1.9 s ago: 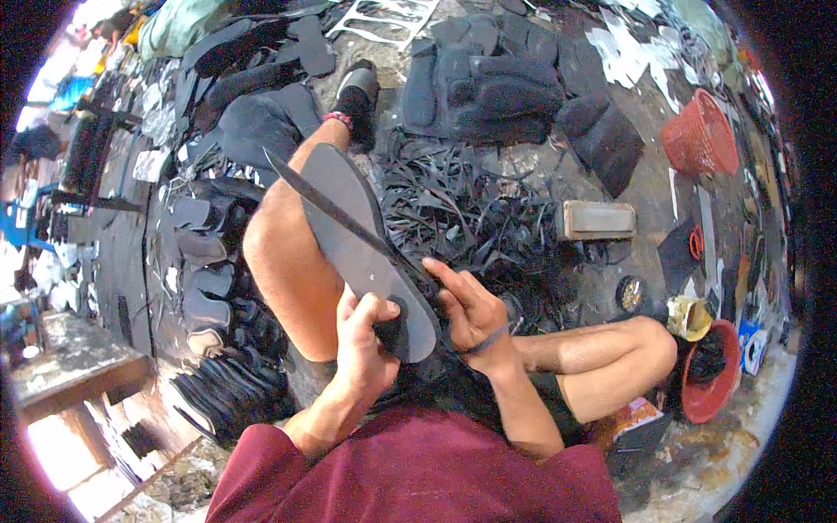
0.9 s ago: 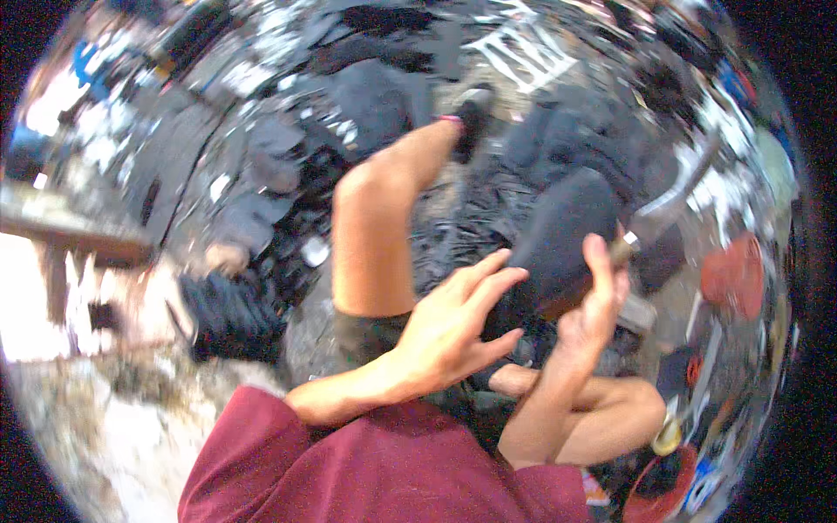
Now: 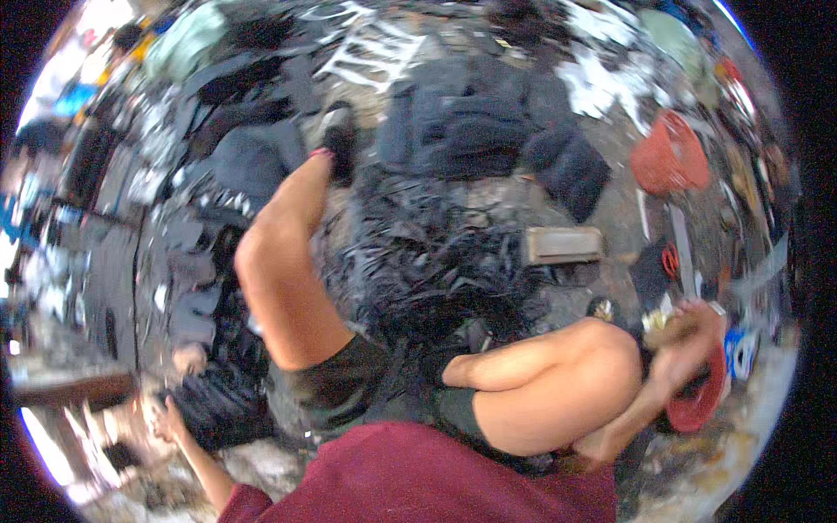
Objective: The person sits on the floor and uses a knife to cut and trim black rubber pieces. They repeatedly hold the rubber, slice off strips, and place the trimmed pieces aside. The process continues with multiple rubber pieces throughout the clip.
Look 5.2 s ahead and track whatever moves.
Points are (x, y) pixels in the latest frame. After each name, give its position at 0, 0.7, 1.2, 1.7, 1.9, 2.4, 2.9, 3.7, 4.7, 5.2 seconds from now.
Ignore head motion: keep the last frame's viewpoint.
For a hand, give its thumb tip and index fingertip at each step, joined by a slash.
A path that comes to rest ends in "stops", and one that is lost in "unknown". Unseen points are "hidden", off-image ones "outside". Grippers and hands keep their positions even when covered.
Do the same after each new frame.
long curved knife with wooden handle: (732, 294) (585, 304) (568, 260) (727, 270) (632, 236) (545, 302) (471, 321) (369, 259) (488, 238) (408, 363)
black rubber sole: (481, 115) (486, 105) (453, 71) (464, 254) (411, 321) (402, 369) (330, 236) (347, 272) (403, 316) (315, 366)
black rubber sole with white specks: (484, 141) (486, 132) (471, 93) (492, 315) (406, 388) (464, 370) (396, 184) (422, 259) (444, 189) (444, 189)
left hand: (161, 395)/(150, 399) (465, 157)/(474, 119) (431, 83)/(428, 86) (364, 264)/(388, 243) (366, 260)/(420, 256) (390, 379)/(396, 348) (332, 216)/(320, 207) (356, 273)/(333, 245) (399, 321)/(364, 259) (310, 291)/(332, 289)
right hand: (709, 318)/(700, 306) (570, 334)/(575, 335) (555, 296)/(571, 275) (683, 323)/(695, 282) (567, 327)/(587, 262) (498, 343)/(496, 325) (496, 397)/(495, 374) (421, 331)/(425, 314) (422, 341)/(456, 282) (448, 396)/(444, 375)

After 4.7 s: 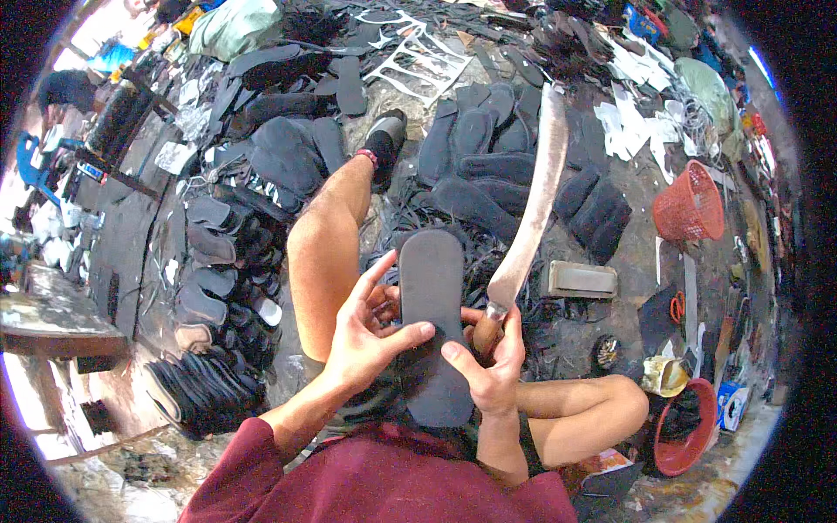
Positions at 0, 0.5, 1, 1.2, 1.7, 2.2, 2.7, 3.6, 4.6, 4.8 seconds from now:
long curved knife with wooden handle: (521, 255) (424, 367) (379, 303) (347, 297) (520, 229) (467, 341) (454, 320) (404, 249) (418, 365) (413, 352)
black rubber sole: (433, 320) (345, 363) (351, 353) (354, 366) (391, 213) (398, 251) (370, 262) (379, 262) (371, 385) (395, 395)
left hand: (430, 325)/(401, 260) (346, 284)/(366, 285) (380, 315)/(386, 306) (393, 334)/(393, 325) (433, 262)/(417, 235) (412, 287)/(413, 264) (387, 309)/(394, 279) (397, 312)/(400, 275) (362, 347)/(368, 327) (403, 372)/(407, 357)
right hand: (447, 347)/(484, 293) (459, 405)/(458, 383) (461, 333)/(443, 299) (432, 303)/(401, 279) (506, 340)/(507, 299) (495, 397)/(498, 371) (487, 367)/(483, 340) (444, 316)/(441, 287) (480, 394)/(478, 362) (492, 381)/(488, 336)

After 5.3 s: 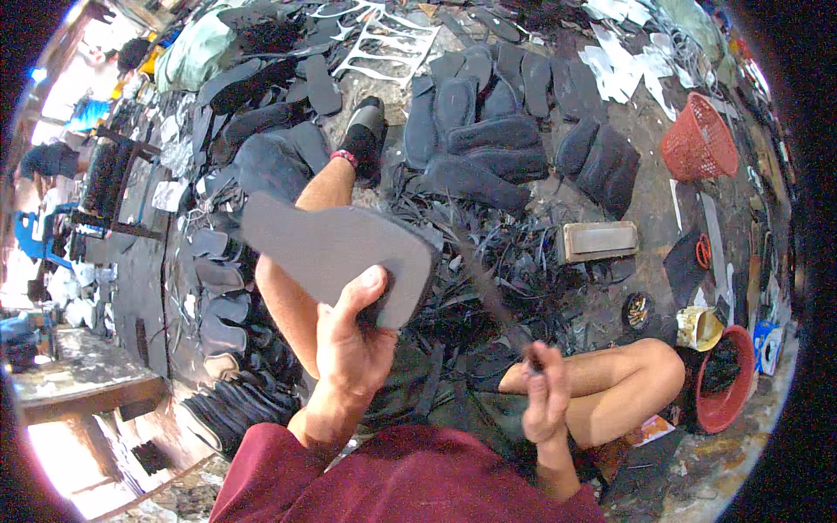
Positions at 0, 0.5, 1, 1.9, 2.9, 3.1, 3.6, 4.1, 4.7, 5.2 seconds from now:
long curved knife with wooden handle: (497, 303) (494, 329) (428, 308) (589, 197) (505, 172) (498, 170) (505, 276) (459, 368) (375, 284) (328, 301)
black rubber sole: (343, 255) (359, 256) (375, 293) (472, 252) (202, 424) hidden hidden hidden hidden hidden
black rubber sole with white specks: (476, 183) (476, 183) (476, 183) (476, 183) (476, 183) (476, 183) (429, 297) (373, 374) (380, 381) (376, 388)
left hand: (373, 271)/(344, 228) (386, 279)/(377, 238) (429, 369)/(414, 305) (482, 347)/(412, 269) (203, 412)/(187, 408) (224, 351)/(205, 340) (381, 310)/(373, 222) (319, 307)/(339, 300) (341, 317)/(350, 300) (352, 331)/(358, 311)
right hand: (533, 376)/(536, 342) (540, 389)/(537, 362) (514, 370)/(505, 337) (511, 250)/(525, 223) (509, 185)/(519, 160) (501, 215)/(515, 195) (481, 333)/(487, 328) (507, 402)/(500, 383) (451, 326)/(429, 299) (419, 288)/(386, 268)

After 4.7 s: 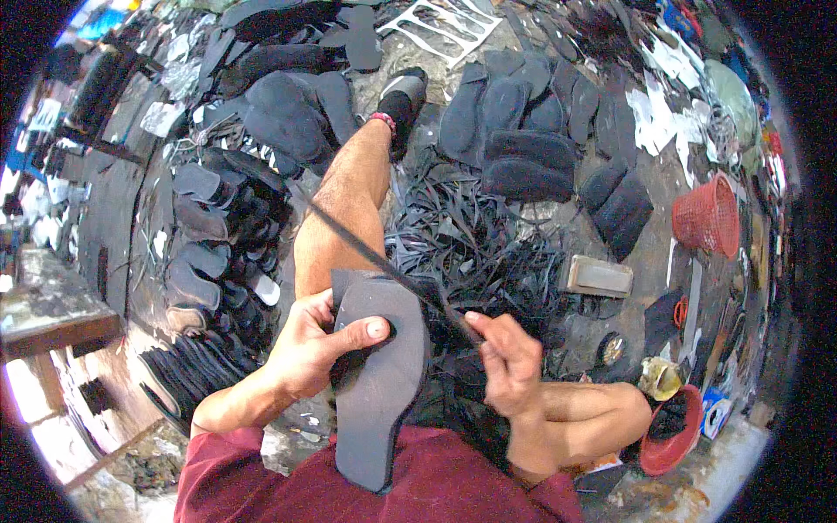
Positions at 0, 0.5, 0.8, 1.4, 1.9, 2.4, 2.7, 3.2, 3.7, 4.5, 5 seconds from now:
long curved knife with wooden handle: (408, 284) (365, 299) (421, 319) (497, 342) (430, 256) (401, 286) (446, 373) (453, 363) (571, 257) (418, 282) (462, 257)
black rubber sole with white specks: (379, 379) (376, 389) (403, 372) (392, 229) (386, 277) (399, 379) (382, 395) (400, 417) (419, 250) (385, 273) (387, 284)
left hand: (385, 325)/(388, 302) (393, 342)/(396, 317) (379, 330)/(402, 308) (451, 269)/(448, 251) (442, 349)/(423, 306) (397, 306)/(405, 287) (394, 337)/(408, 320) (482, 400)/(484, 377) (505, 355)/(472, 279) (434, 347)/(430, 314) (406, 367)/(419, 339)
right hand: (477, 344)/(467, 316) (471, 309)/(444, 280) (483, 299)/(450, 271) (515, 412)/(524, 390) (479, 322)/(483, 290) (448, 354)/(452, 318) (477, 412)/(480, 392) (529, 383)/(522, 339) (569, 378)/(578, 337) (465, 347)/(466, 319) (482, 327)/(488, 294)

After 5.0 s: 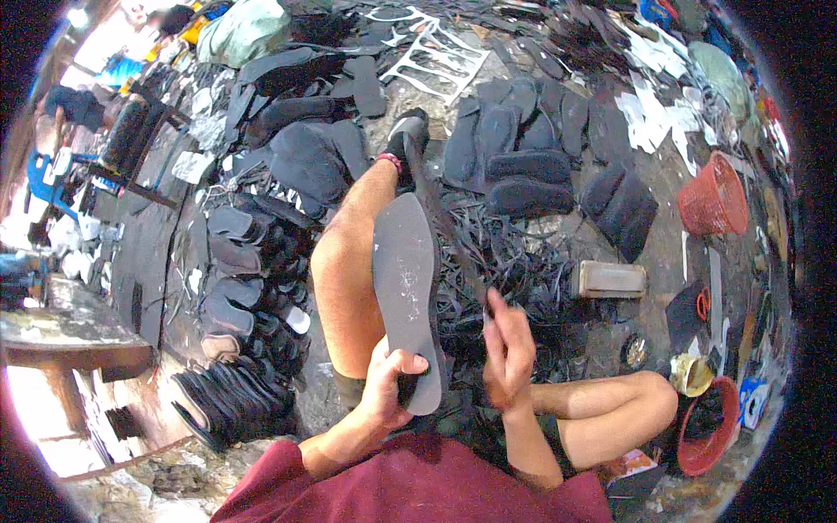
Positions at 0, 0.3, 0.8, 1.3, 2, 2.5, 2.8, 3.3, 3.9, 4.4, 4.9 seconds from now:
long curved knife with wooden handle: (464, 261) (453, 303) (592, 209) (577, 207) (595, 178) (608, 277) (546, 326) (497, 367) (428, 260) (404, 209) (371, 128)
black rubber sole with white specks: (407, 301) (409, 302) (242, 292) (192, 398) hidden hidden hidden hidden hidden hidden hidden
black rubber sole with a white smudge: (528, 167) (528, 167) (528, 167) (528, 167) (528, 167) (473, 261) (429, 231) (401, 251) (398, 266) (398, 261) (402, 258)
black rubber sole with white marks: (530, 199) (530, 199) (530, 199) (521, 201) (512, 203) (515, 265) (497, 217) (459, 218) (463, 245) (467, 238) (483, 226)
left hand: (417, 358)/(431, 338) (427, 358)/(436, 338) (263, 346)/(233, 302) (196, 397)/(182, 400) (346, 320)/(327, 303) (489, 289)/(482, 275) (450, 258)/(425, 237) (417, 274)/(397, 258) (415, 304)/(389, 274) (415, 308)/(395, 279) (421, 314)/(408, 280)
right hand: (489, 324)/(491, 292) (478, 362)/(481, 334) (582, 243)/(580, 231) (570, 241)/(566, 235) (557, 197)/(570, 200) (556, 325)/(566, 323) (543, 407)/(551, 379) (520, 422)/(521, 398) (475, 341)/(479, 327) (437, 292)/(448, 268) (429, 214)/(443, 181)

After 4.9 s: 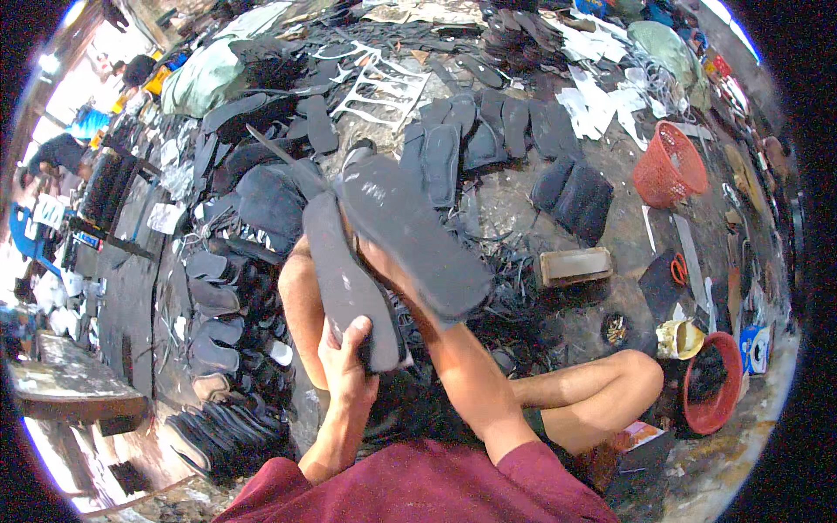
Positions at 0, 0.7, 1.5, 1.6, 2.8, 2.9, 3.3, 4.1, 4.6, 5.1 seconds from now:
long curved knife with wooden handle: (301, 170) (411, 368) (350, 325) (359, 317) (411, 322) (395, 282) (325, 248) (397, 368) (454, 294) (406, 305)
black rubber sole with a white smudge: (351, 281) (363, 407) (396, 419) (391, 417) (362, 312) (366, 310) (371, 350) (405, 445) (375, 297) (363, 329)
black rubber sole with white marks: (413, 238) (492, 242) stops
left hand: (366, 321)/(353, 296) (319, 320)/(338, 321) (359, 354)/(377, 346) (333, 343)/(364, 337) (373, 343)/(374, 317) (380, 348)/(379, 322) (364, 354)/(357, 323) (424, 414)/(427, 390) (406, 300)/(407, 284) (419, 364)/(402, 334)
right hand: (360, 235)/(370, 205) (460, 394)/(450, 373) (426, 329)/(394, 304) (440, 327)/(410, 300) (459, 362)/(451, 340) (435, 328)/(427, 305) (391, 290)/(378, 264) (472, 374)/(447, 336) (489, 368)/(513, 323) (464, 346)/(471, 303)

